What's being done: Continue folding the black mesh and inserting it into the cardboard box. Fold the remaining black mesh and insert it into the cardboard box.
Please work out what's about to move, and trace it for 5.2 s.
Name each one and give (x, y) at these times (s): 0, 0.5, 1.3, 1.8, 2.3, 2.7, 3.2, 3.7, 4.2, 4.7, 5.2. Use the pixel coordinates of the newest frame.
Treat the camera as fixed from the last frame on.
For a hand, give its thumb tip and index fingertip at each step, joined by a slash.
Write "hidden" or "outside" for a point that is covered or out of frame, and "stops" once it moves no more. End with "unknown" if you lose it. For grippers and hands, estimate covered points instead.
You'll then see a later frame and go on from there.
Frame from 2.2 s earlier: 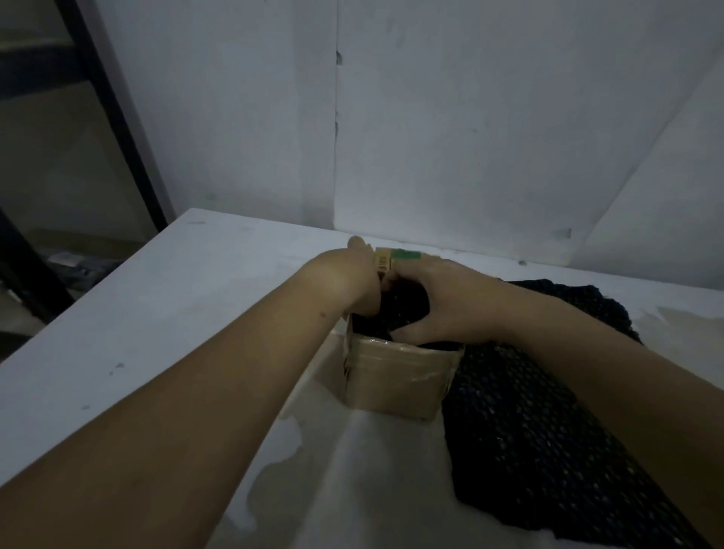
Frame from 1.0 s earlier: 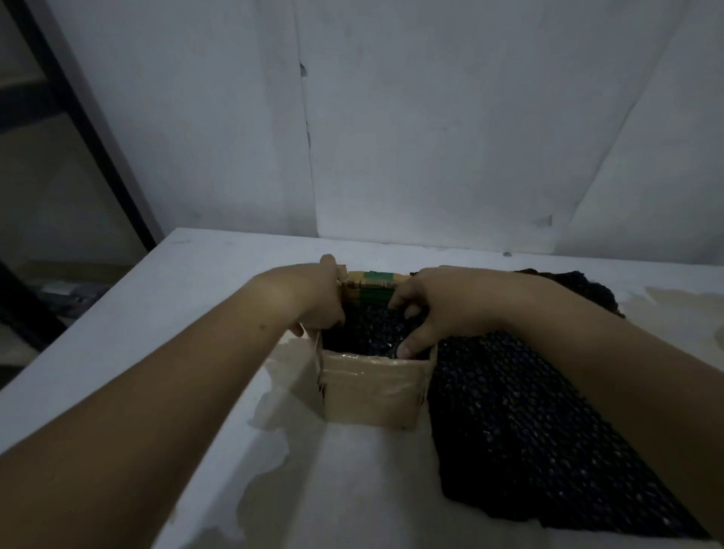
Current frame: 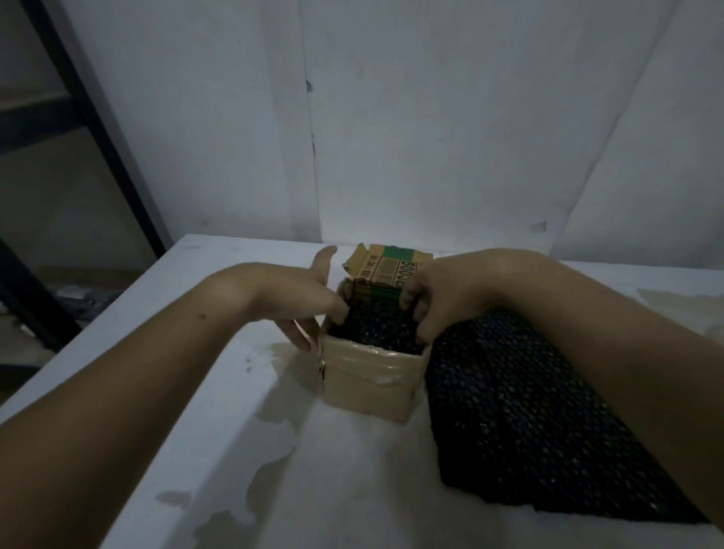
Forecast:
black mesh sheet: (537, 391) (537, 391) (537, 391) (537, 391) (570, 388) (574, 387) (651, 349) (376, 295) (377, 311) (382, 321) (378, 330)
left hand: (345, 320)/(342, 246) (346, 346)/(356, 309) (340, 347)/(369, 304) (361, 328)/(376, 291) (541, 404)/(525, 370) (539, 389)/(515, 356) (550, 286)/(574, 272) (319, 289)/(314, 251) (352, 329)/(363, 285) (351, 330)/(358, 321) (351, 332)/(362, 319)
right hand: (413, 343)/(401, 312) (415, 328)/(398, 306) (403, 349)/(376, 308) (394, 332)/(370, 279) (587, 369)/(596, 330) (663, 396)/(657, 379) outside (438, 273)/(450, 261) (407, 319)/(406, 309) (407, 305)/(397, 266) (407, 323)/(389, 304)

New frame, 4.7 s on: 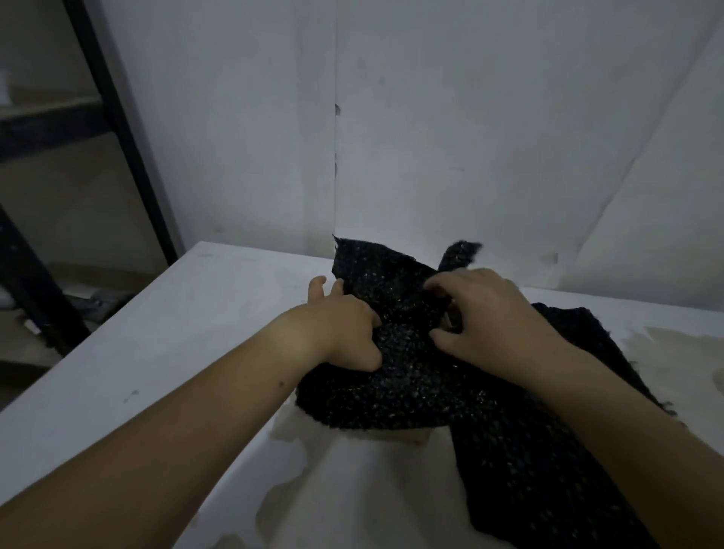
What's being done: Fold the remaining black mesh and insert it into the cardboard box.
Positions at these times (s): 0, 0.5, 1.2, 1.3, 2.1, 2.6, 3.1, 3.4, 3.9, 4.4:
black mesh sheet: (402, 345) (396, 354) (401, 349) (399, 350) (403, 342) (400, 337) (388, 336) (386, 331) (388, 321) (405, 315)
left hand: (370, 352)/(375, 343) (370, 354)/(379, 341) (371, 351)/(379, 336) (371, 350)/(380, 336) (373, 351)/(370, 351) (380, 341)/(388, 334) (354, 356)/(358, 350) (370, 365)/(366, 372) (367, 362)/(356, 310) (360, 353)/(366, 266)
right hand: (428, 332)/(419, 292) (425, 349)/(405, 327) (457, 401)/(426, 378) (448, 408)/(433, 397) (442, 402)/(451, 395) (433, 397)/(451, 398) (411, 392)/(393, 363) (402, 392)/(393, 383) (412, 403)/(392, 372) (405, 408)/(419, 356)

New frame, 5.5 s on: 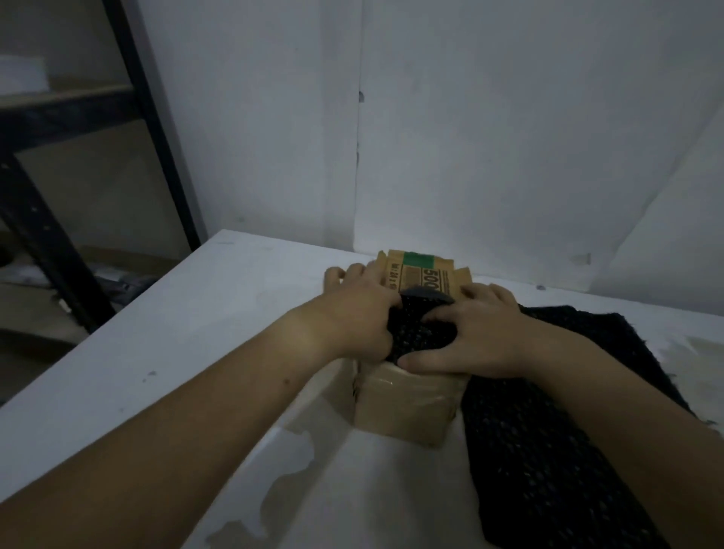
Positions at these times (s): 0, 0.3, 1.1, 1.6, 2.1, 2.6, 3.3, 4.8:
black mesh sheet: (419, 326) (410, 335) (396, 335) (387, 338) (401, 338) (418, 346) (419, 347) (414, 351)
left hand: (382, 331)/(398, 311) (380, 331)/(382, 303) (378, 338)/(391, 327) (373, 342)/(378, 315) (374, 343)/(369, 342) (375, 341)/(370, 340) (371, 340)/(367, 343) (387, 375)/(399, 325)
right hand: (400, 357)/(412, 319) (398, 360)/(415, 336) (391, 349)/(394, 318) (370, 365)/(407, 339) (385, 367)/(385, 311) (441, 386)/(436, 335) (446, 365)/(438, 329) (423, 391)/(416, 320)

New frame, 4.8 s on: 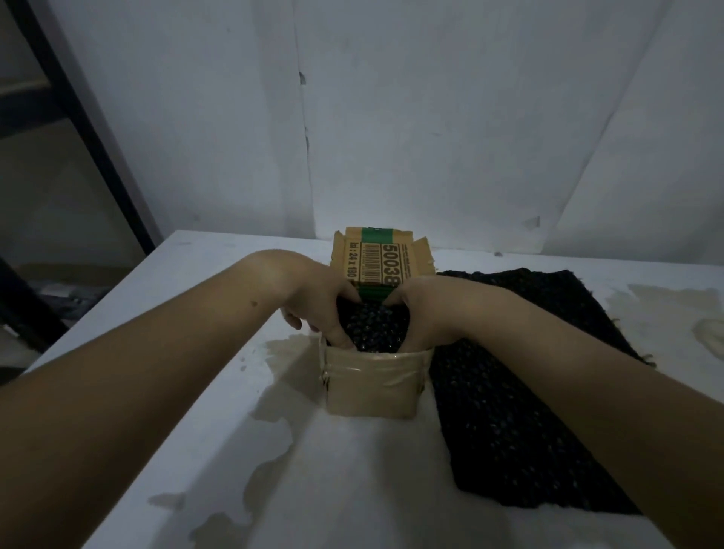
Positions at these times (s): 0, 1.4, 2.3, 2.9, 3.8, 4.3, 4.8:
black mesh sheet: (520, 402) (605, 352) (383, 331) (382, 333) (375, 330) stops
left hand: (353, 351)/(362, 303) (516, 305)/(557, 273) (361, 321)/(364, 275) (358, 335)/(372, 306) (363, 332)/(376, 296) (365, 333)/(375, 298) (364, 335)/(375, 302)
right hand: (389, 362)/(378, 296) (680, 312)/(675, 323) (405, 328)/(396, 297) (409, 313)/(411, 261) (412, 300)/(411, 266) (399, 327)/(404, 323) (424, 340)/(432, 334)

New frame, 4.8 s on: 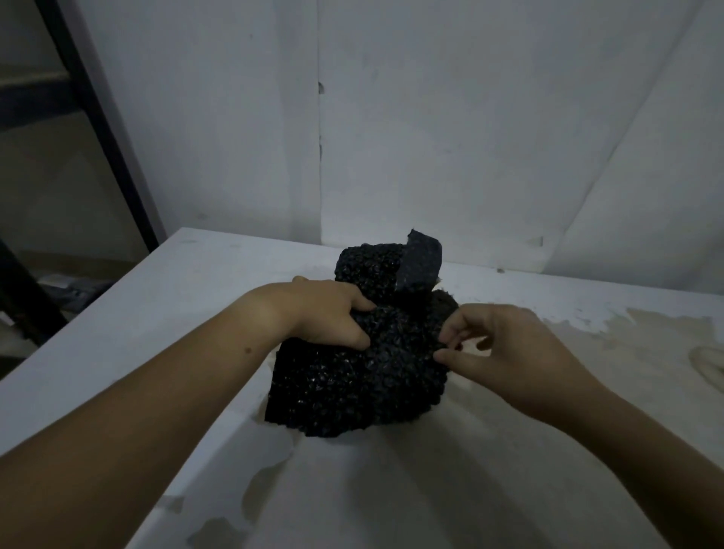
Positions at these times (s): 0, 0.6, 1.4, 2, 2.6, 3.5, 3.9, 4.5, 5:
black mesh sheet: (382, 340) (387, 336) (384, 330) (383, 325) (382, 301) (382, 301) (382, 296) (380, 291) (382, 289)
left hand: (374, 345)/(383, 312) (372, 340)/(385, 305) (373, 338)/(386, 303) (350, 398)/(351, 355) (342, 310)/(344, 310) (348, 340)/(342, 305) (346, 349)/(333, 320) (355, 320)/(365, 312) (352, 301)/(354, 304)
right hand: (433, 354)/(442, 347) (414, 400)/(441, 380) (422, 341)/(416, 345) (417, 365)/(425, 378) (392, 379)/(367, 346) (396, 391)/(404, 371) (411, 374)/(382, 374) (413, 370)/(410, 335) (390, 390)/(421, 347)

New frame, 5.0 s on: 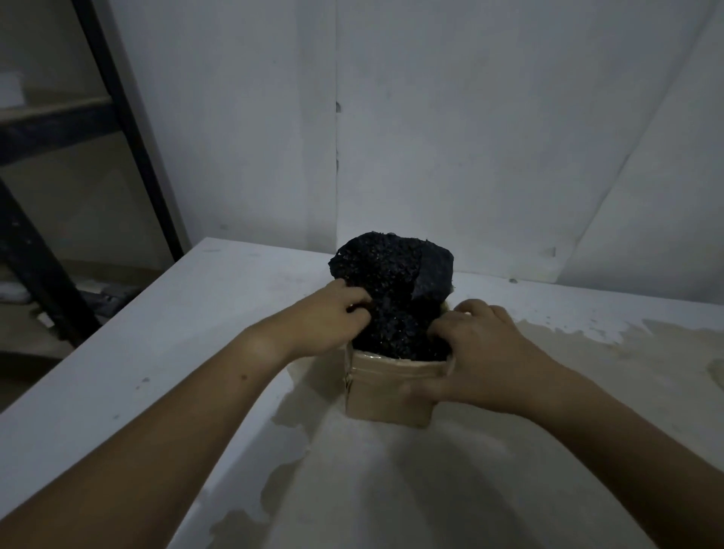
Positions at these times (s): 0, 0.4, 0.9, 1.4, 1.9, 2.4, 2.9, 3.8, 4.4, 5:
black mesh sheet: (396, 297) (394, 305) (401, 314) (398, 319) (399, 326) (396, 325) (393, 329) (394, 320) (402, 325) (406, 323)
left hand: (367, 308)/(369, 311) (370, 317)/(369, 276) (388, 318)/(379, 325) (384, 324)/(390, 272) (388, 322)/(387, 306) (393, 330)/(396, 310) (384, 324)/(395, 301) (373, 306)/(401, 283) (401, 323)/(388, 305) (379, 313)/(398, 298)
right hand: (403, 393)/(433, 353) (410, 333)/(415, 310) (407, 333)/(420, 326) (417, 336)/(408, 301) (409, 335)/(404, 321) (397, 331)/(382, 306) (398, 321)/(383, 298) (375, 334)/(404, 313) (399, 394)/(418, 338) (411, 342)/(409, 294)

